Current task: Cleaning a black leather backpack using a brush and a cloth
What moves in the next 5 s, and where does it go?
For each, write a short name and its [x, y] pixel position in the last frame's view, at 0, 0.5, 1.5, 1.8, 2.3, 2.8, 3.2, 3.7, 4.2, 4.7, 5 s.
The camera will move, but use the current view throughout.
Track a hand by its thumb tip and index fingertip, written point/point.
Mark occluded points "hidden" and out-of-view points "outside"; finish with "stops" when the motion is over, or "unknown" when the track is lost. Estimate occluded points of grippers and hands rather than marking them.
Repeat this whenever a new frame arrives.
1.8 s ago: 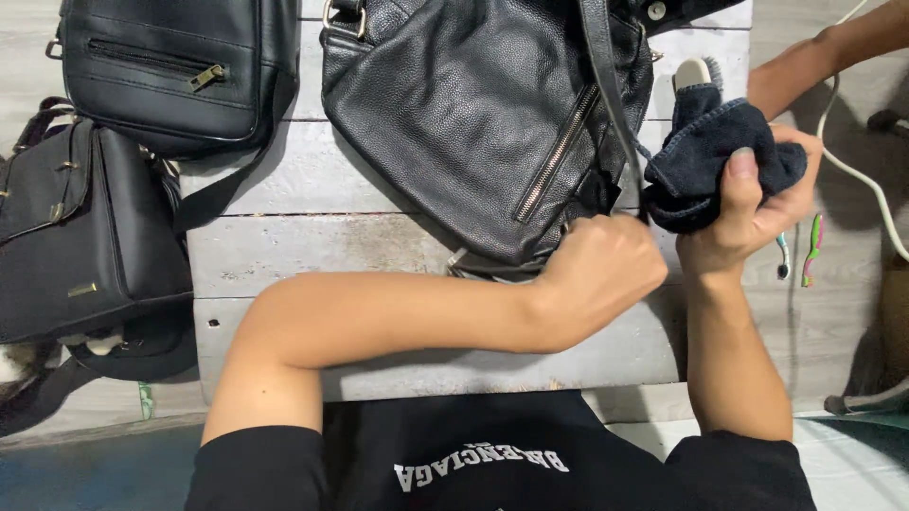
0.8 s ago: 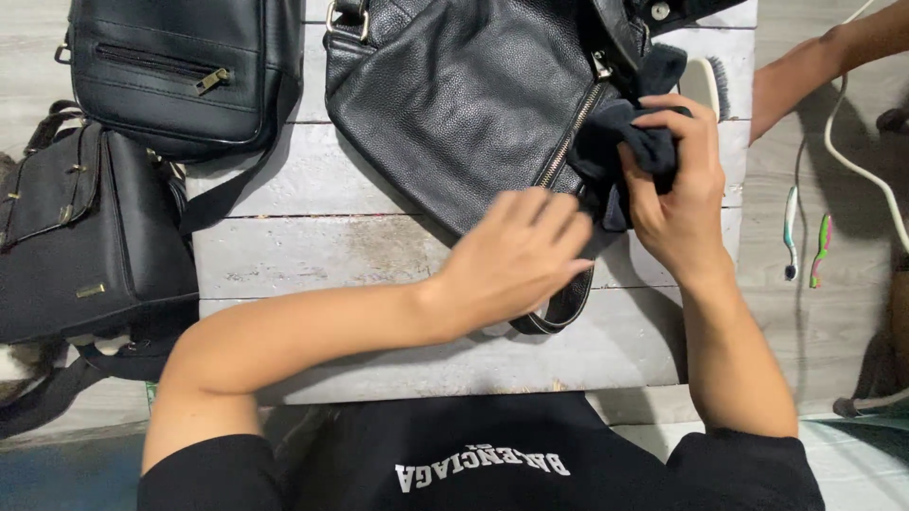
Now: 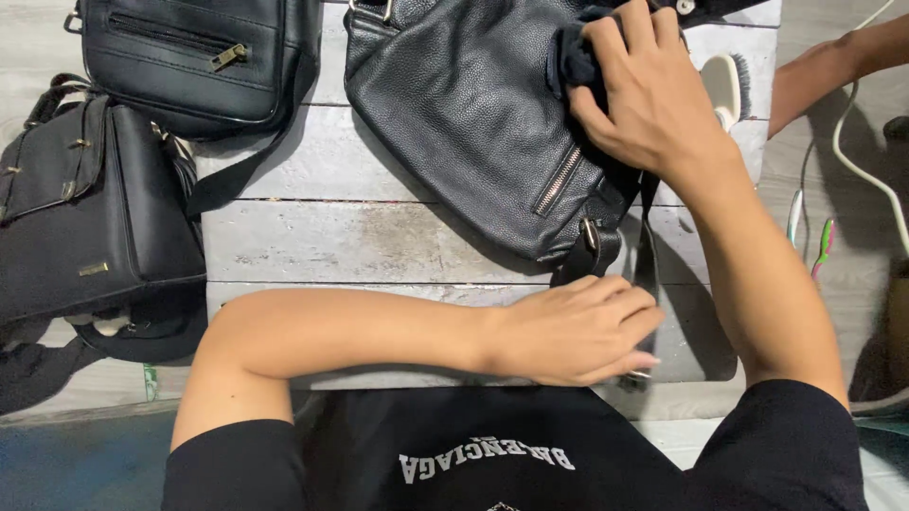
dark navy cloth: [579, 64] [571, 56] [544, 41] [452, 196] [533, 19] [474, 7] [453, 54] [392, 120] [474, 193] [468, 204] [505, 144]
left hand: [658, 367]/[645, 322] [607, 338]/[625, 327] [406, 62]/[413, 13] [406, 65]/[416, 18] [407, 67]/[416, 20] [408, 70]/[415, 16] [389, 59]/[413, 19] [378, 58]/[406, 21] [375, 52]/[406, 18] [374, 56]/[405, 24] [379, 59]/[415, 28]
right hand: [574, 86]/[592, 44] [589, 78]/[585, 19] [570, 65]/[579, 19] [465, 214]/[445, 197] [570, 30]/outside [487, 15]/outside [482, 61]/[459, 17] [383, 105]/[379, 92] [491, 211]/[475, 194] [477, 214]/[465, 201] [520, 155]/[504, 131]

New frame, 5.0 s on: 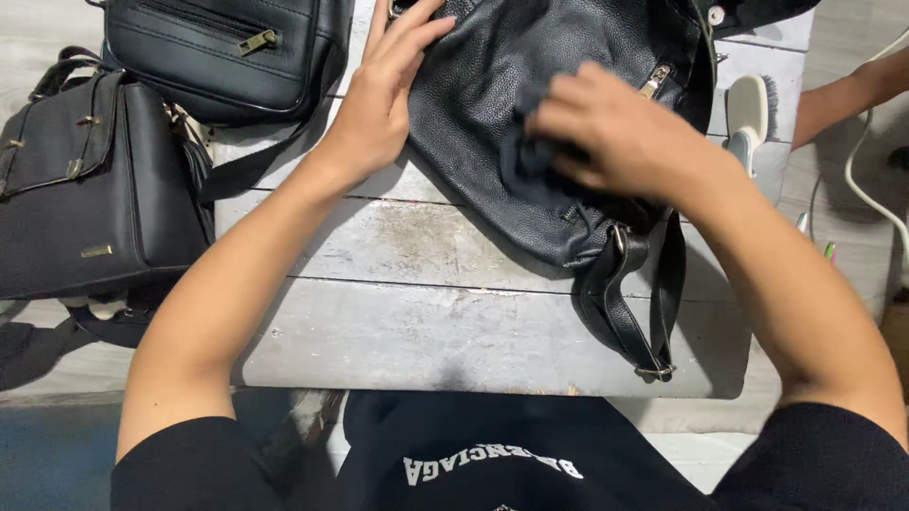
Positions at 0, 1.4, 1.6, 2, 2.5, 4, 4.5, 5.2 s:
black leather backpack: [543, 105] [546, 101] [546, 101] [546, 100] [544, 101] [531, 104] [538, 101] [561, 112]
dark navy cloth: [537, 149] [514, 13] [486, 72] [495, 30] [490, 138] [448, 161] [454, 158] [561, 220]
left hand: [416, 53]/[457, 25] [416, 60]/[461, 19] [412, 66]/[461, 17] [410, 63]/[459, 18] [411, 66]/[457, 17] [321, 9]/outside [369, 18]/outside [442, 78]/[407, 43]
right hand: [550, 161]/[538, 136] [527, 18]/[540, 1] [502, 78]/[491, 49] [512, 32]/[512, 3] [492, 159]/[499, 129] [463, 168]/[470, 138] [477, 172]/[483, 138] [570, 220]/[555, 195]

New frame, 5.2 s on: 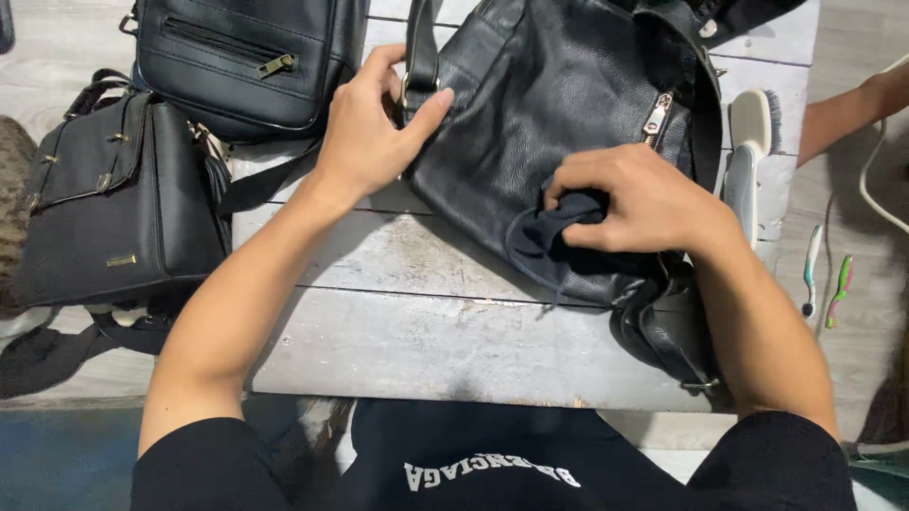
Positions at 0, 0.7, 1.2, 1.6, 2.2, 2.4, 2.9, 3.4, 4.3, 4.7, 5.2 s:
black leather backpack: [561, 131] [557, 148] [557, 148] [557, 148] [557, 148] [557, 148] [553, 149] stops
dark navy cloth: [557, 234] [558, 188] [487, 235] [383, 191] [334, 232] stops
white and grey cleaning brush: [744, 159] [744, 159] [744, 159] [744, 159] [746, 159] [774, 155] [727, 77] [486, 122] [481, 63] [483, 68] [493, 53]
left hand: [446, 100]/[413, 67] [427, 99]/[396, 34] [504, 261]/[517, 156] [364, 206]/[342, 178] [405, 131]/[375, 94] [427, 100]/[408, 56] [429, 115]/[408, 43] [424, 94]/[397, 68] [419, 100]/[399, 86] [416, 94]/[395, 75] [422, 88]/[420, 66]
right hand: [570, 234]/[555, 210] [575, 190]/[570, 174] [501, 268]/[476, 216] [774, 118]/[792, 123] [731, 206]/[752, 209] [757, 194]/[777, 205] [718, 128]/[740, 140] [495, 157]/[499, 118] [478, 73]/[497, 69] [483, 77]/[508, 75] [506, 48]/[529, 38]

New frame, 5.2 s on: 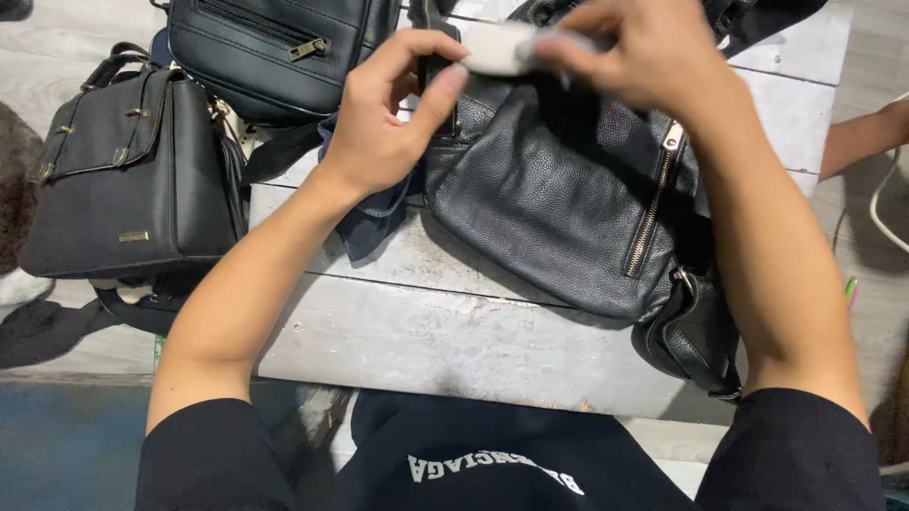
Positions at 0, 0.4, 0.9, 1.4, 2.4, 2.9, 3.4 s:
white and grey cleaning brush: [528, 50] [536, 48] [545, 45] [512, 92] [507, 69] [531, 41] [552, 16]
left hand: [463, 79]/[463, 57] [477, 126]/[479, 70] [474, 125]/[467, 74] [455, 131]/[432, 80] [437, 149]/[447, 104] [445, 136]/[444, 85] [462, 115]/[451, 82]

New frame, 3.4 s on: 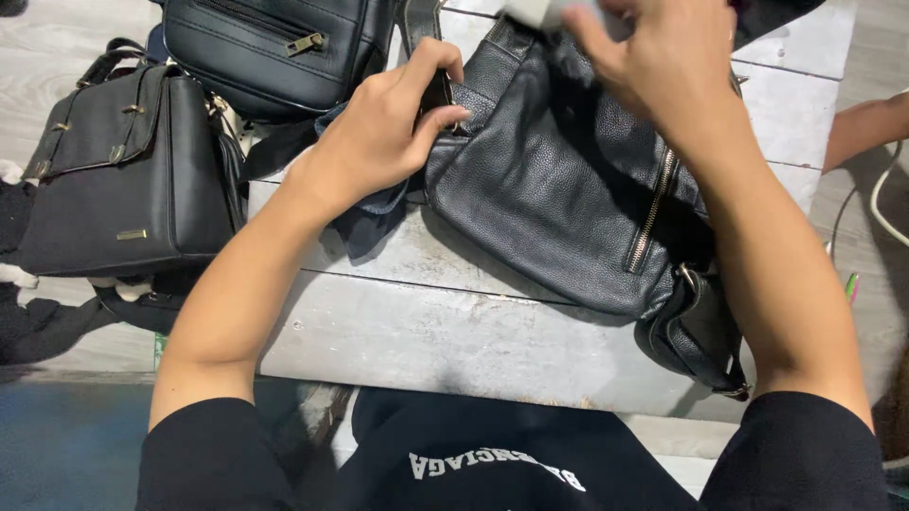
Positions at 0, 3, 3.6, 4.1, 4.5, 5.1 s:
black leather backpack: [581, 150] [568, 136] [570, 141] [572, 135] [576, 140] [577, 142]
dark navy cloth: [369, 217] hidden [511, 14] outside [508, 18] [581, 29]
white and grey cleaning brush: [554, 11] hidden [636, 119] stops
left hand: [463, 113]/[452, 79] [459, 149]/[429, 135] [458, 153]/[418, 145] [463, 150]/[415, 145] [459, 152]/[435, 128] [440, 154]/[414, 104]

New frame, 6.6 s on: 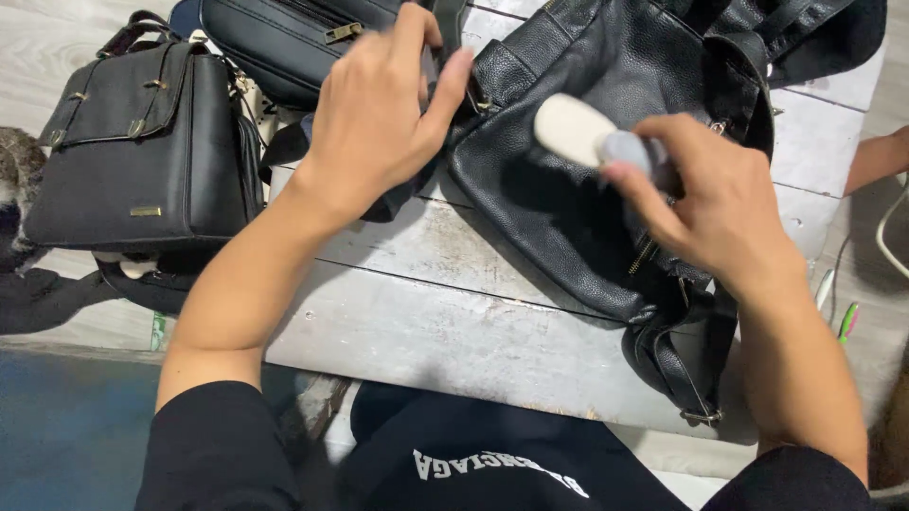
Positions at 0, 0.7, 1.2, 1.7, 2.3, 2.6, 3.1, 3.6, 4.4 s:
dark navy cloth: [395, 192] [395, 192] [395, 192] [395, 192] [395, 192] [395, 192] [395, 192] [395, 192] [417, 157]
white and grey cleaning brush: [614, 146] [496, 161] [506, 112] [494, 137] [529, 85] [524, 89] [502, 135] [497, 143] [668, 75]
left hand: [469, 65]/[436, 46] [470, 75]/[481, 57] [458, 74]/[485, 39] [453, 73]/[484, 38] [453, 72]/[486, 38] [456, 69]/[485, 38] [458, 70]/[487, 40] [456, 69]/[487, 40] [413, 213]/[408, 133]
right hand: [615, 169]/[637, 139] [500, 177]/[512, 140] [509, 124]/[529, 100] [501, 152]/[517, 126] [524, 109]/[549, 81] [522, 111]/[547, 86] [510, 151]/[522, 123] [505, 154]/[518, 123] [657, 99]/[684, 60]

